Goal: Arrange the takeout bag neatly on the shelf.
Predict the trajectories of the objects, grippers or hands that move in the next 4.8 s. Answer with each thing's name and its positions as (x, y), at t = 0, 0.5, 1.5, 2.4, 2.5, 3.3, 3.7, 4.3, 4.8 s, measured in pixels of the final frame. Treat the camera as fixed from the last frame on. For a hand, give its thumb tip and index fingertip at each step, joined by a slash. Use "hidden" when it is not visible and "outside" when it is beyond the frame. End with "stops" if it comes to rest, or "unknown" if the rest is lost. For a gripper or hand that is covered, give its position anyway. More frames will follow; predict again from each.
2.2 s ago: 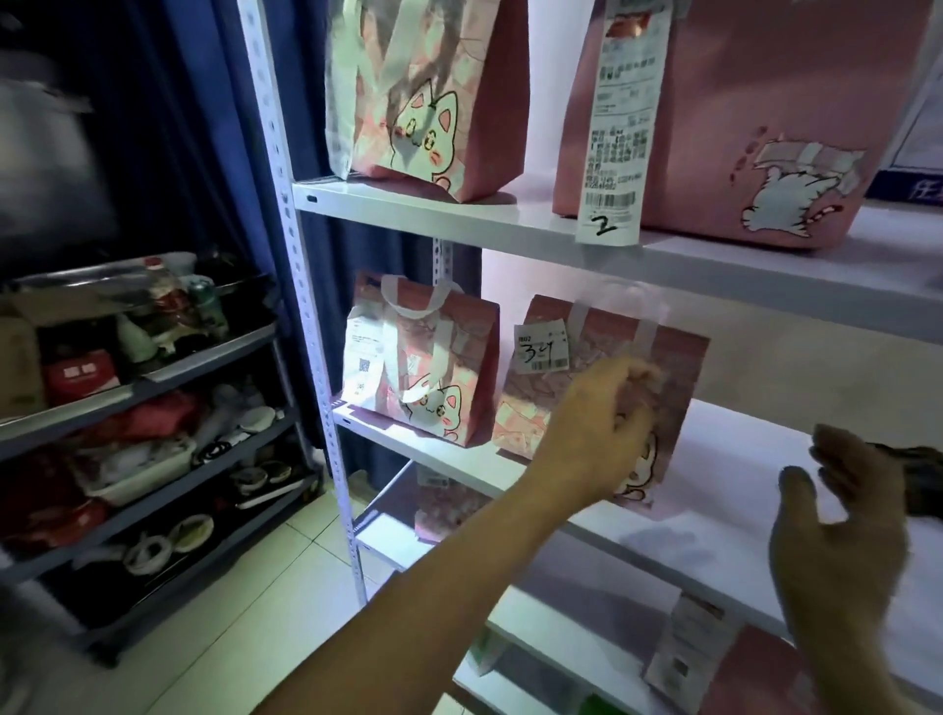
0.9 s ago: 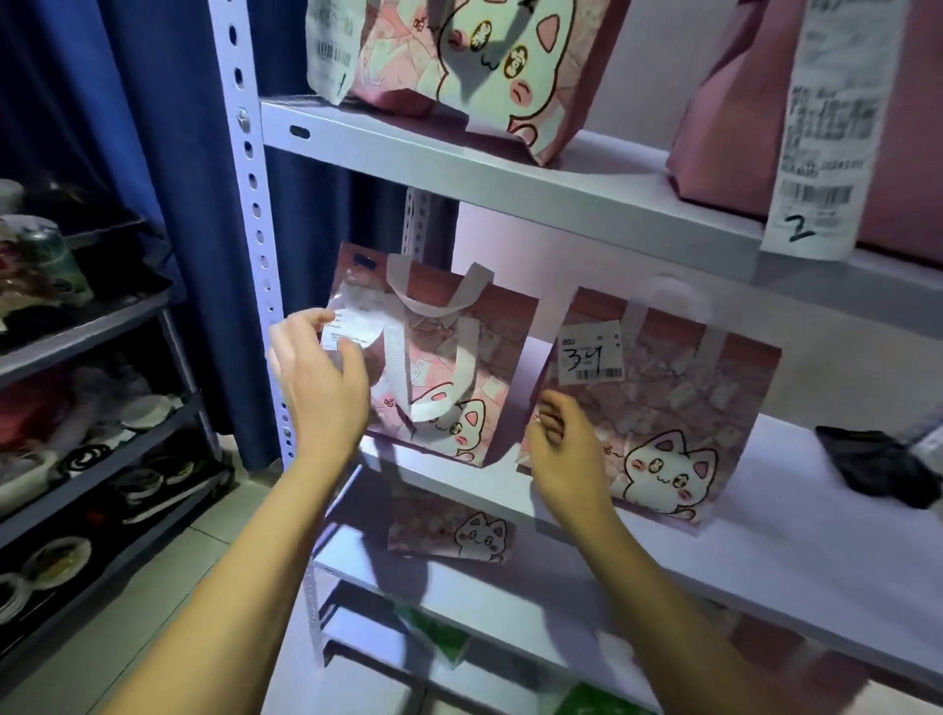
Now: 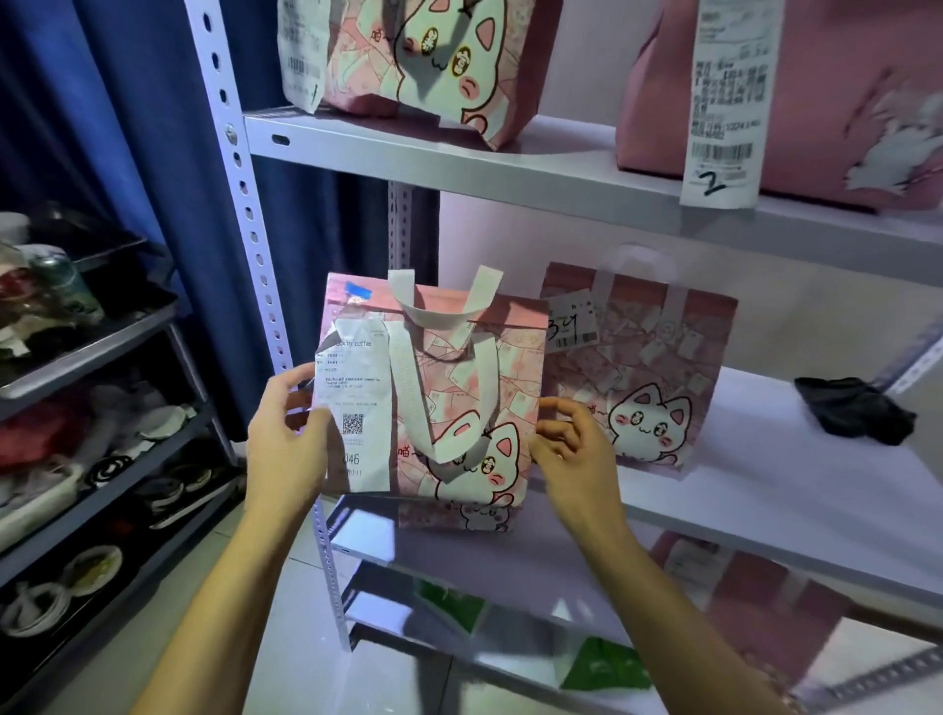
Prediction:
pink cat bag with 046 receipt: (430, 395) (493, 458) (942, 488) (915, 442) (911, 438) stops
pink cat bag labeled 329: (637, 366) (637, 366) (637, 366) (637, 366) (637, 366) (637, 366) (629, 372) (662, 369) (660, 361)
left hand: (323, 412)/(326, 373) (375, 458)/(384, 428) (823, 474)/(838, 444) (819, 449)/(828, 416) (813, 454)/(820, 408) (568, 443)/(550, 423) (563, 423)/(561, 400) (586, 397)/(584, 390) (586, 403)/(582, 385)
right hand: (532, 441)/(539, 408) (619, 510)/(624, 474) outside outside outside (767, 474)/(777, 439) (706, 445)/(716, 414) (733, 453)/(751, 433) (727, 455)/(744, 429)

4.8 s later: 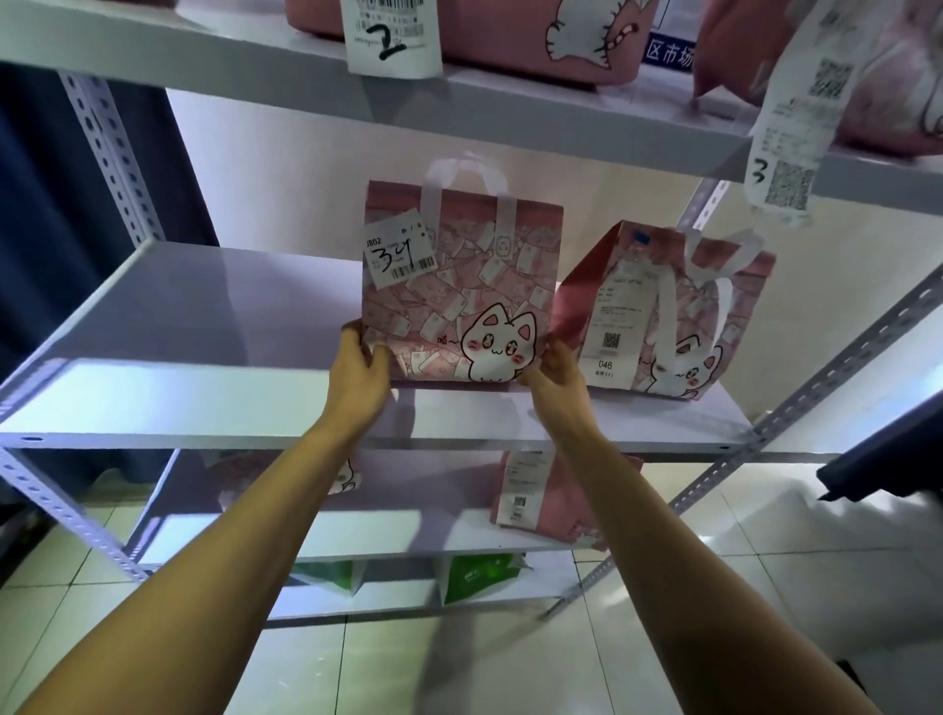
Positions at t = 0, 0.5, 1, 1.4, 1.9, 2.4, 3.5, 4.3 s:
green pizza bag labeled 14: (330, 576) (330, 576) (330, 576) (330, 576) (330, 576) (319, 558) (318, 681) (265, 687)
left hand: (378, 344)/(374, 325) (360, 392)/(362, 368) (307, 609)/(331, 583) outside/(271, 692) (250, 680)/(270, 663) (266, 608)/(274, 598) (259, 701)/(268, 693) outside/(172, 714)
right hand: (517, 369)/(534, 339) (522, 436)/(536, 389) (450, 564)/(442, 525) (377, 657)/(365, 628) (343, 653)/(337, 633) (344, 570)/(354, 561) (372, 686)/(358, 689) (370, 668)/(355, 662)

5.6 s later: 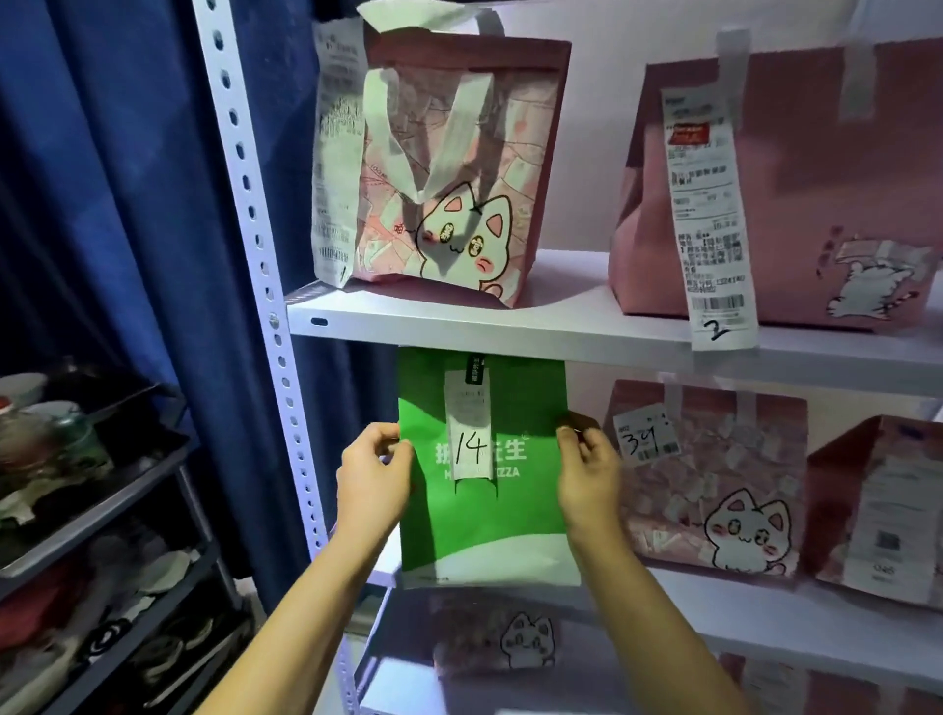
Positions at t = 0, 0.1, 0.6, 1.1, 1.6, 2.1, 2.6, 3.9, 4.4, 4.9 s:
green pizza bag labeled 14: (483, 464) (477, 450) (475, 452) (469, 447) (465, 441) (465, 441) (465, 441) (465, 441) hidden hidden
plain pink bag with 366 receipt: (818, 690) (818, 690) (818, 690) (818, 690) (818, 690) (818, 690) (818, 690) (818, 690) (756, 676) (673, 658)
left hand: (403, 444)/(412, 435) (404, 434)/(411, 430) (404, 474)/(406, 469) (402, 484)/(400, 461) (428, 516)/(435, 485) (581, 674)/(601, 656) outside unknown
right hand: (562, 431)/(556, 427) (554, 428)/(549, 424) (530, 483)/(519, 491) (525, 484)/(514, 497) (560, 529)/(556, 512) (672, 664)/(660, 643) outside unknown

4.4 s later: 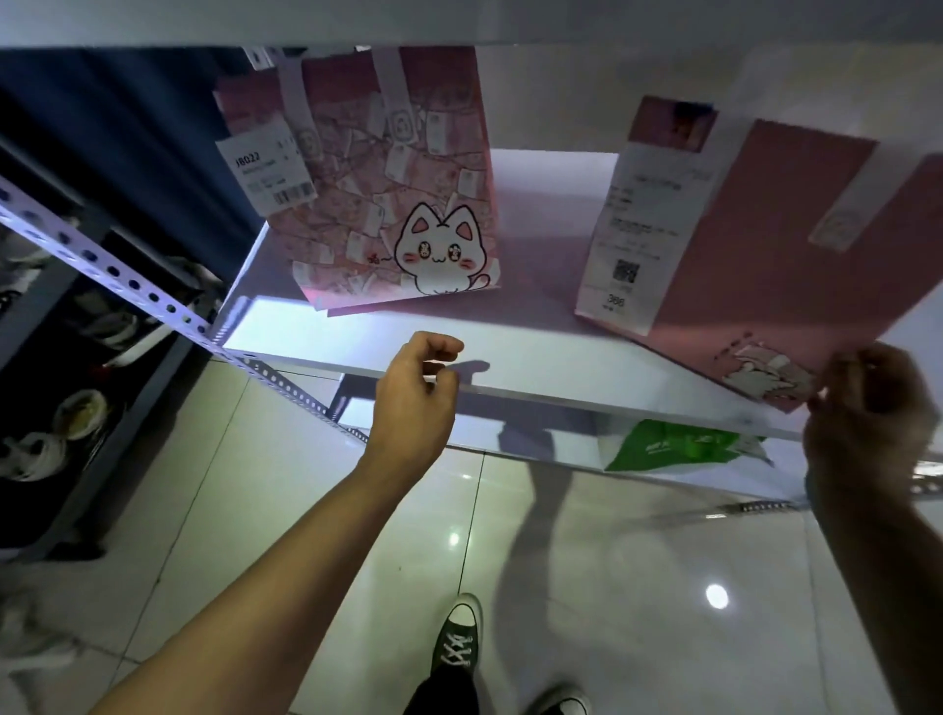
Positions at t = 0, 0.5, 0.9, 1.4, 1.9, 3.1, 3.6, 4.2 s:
plain pink bag with 366 receipt: (796, 279) (713, 255) (715, 260) (758, 311) (784, 361) (418, 301) (406, 242) (411, 226)
pink cat bag labeled J8022: (371, 184) (371, 184) (371, 184) (441, 195) (545, 195) (544, 158) stops

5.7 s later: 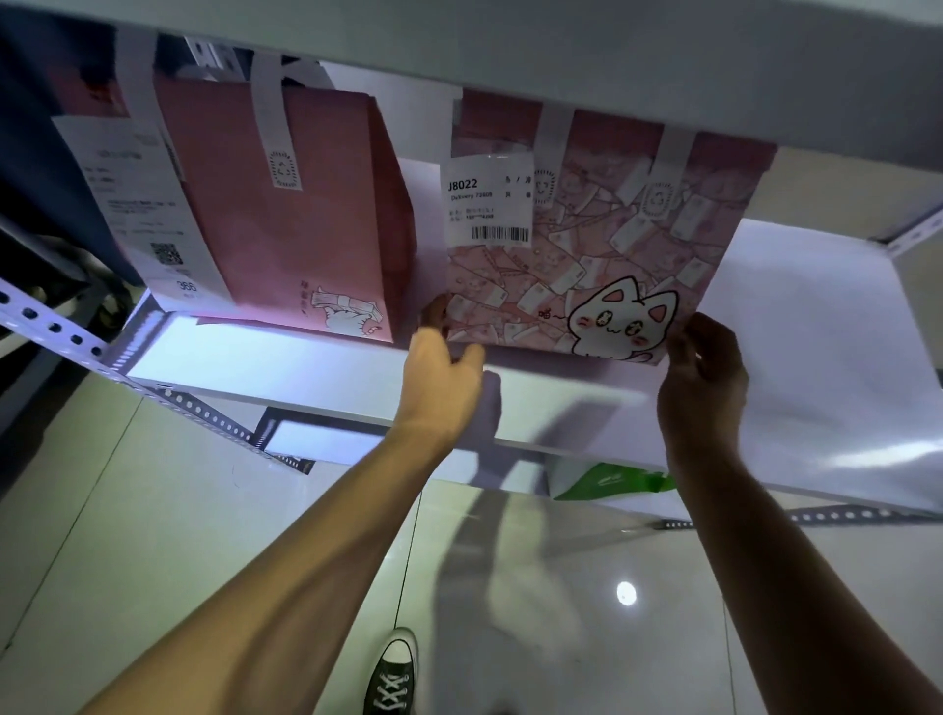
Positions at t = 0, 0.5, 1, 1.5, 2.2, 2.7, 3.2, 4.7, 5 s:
pink cat bag labeled J8022: (589, 236) (591, 249) (516, 289) stops
green Mister Pizza bag with small sticker: (607, 481) (607, 481) (607, 481) (607, 481) (649, 484) (652, 512) (662, 627) outside outside
left hand: (469, 348)/(463, 299) (466, 361)/(463, 333) (518, 405)/(511, 354) (600, 526)/(610, 490) (589, 495)/(592, 469) (591, 515)/(591, 496) (577, 606)/(587, 616) outside (902, 489)/(898, 455)
right hand: (682, 338)/(681, 318) (684, 371)/(690, 342) (717, 424)/(727, 387) (747, 542)/(744, 513) (712, 500)/(709, 467) (698, 533)/(694, 528) (739, 640)/(728, 633) outside outside

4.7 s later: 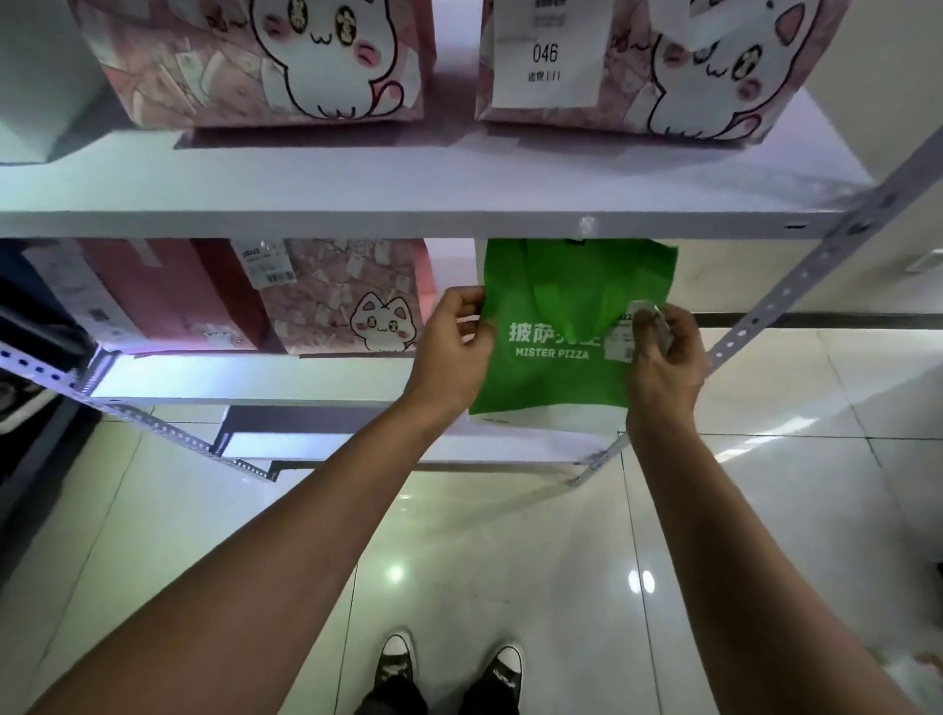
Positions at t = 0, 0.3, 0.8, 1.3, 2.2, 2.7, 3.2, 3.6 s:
pink cat bag labeled J8022: (342, 295) (342, 295) (342, 295) (342, 295) (342, 295) (342, 295) (342, 295) (374, 311)
green Mister Pizza bag with small sticker: (572, 327) (561, 340) (549, 300) stops
left hand: (486, 326)/(489, 303) (479, 372)/(483, 355) (473, 335)/(475, 331) (471, 325)/(479, 308) (451, 386)/(465, 363) (315, 377)/(331, 351) (242, 328)/(248, 318) (264, 325)/(274, 333)
right hand: (637, 314)/(637, 314) (606, 387)/(613, 377) (601, 349)/(601, 346) (593, 346)/(600, 325) (571, 372)/(562, 351) (461, 347)/(454, 333) (401, 316)/(421, 285) (393, 312)/(403, 284)

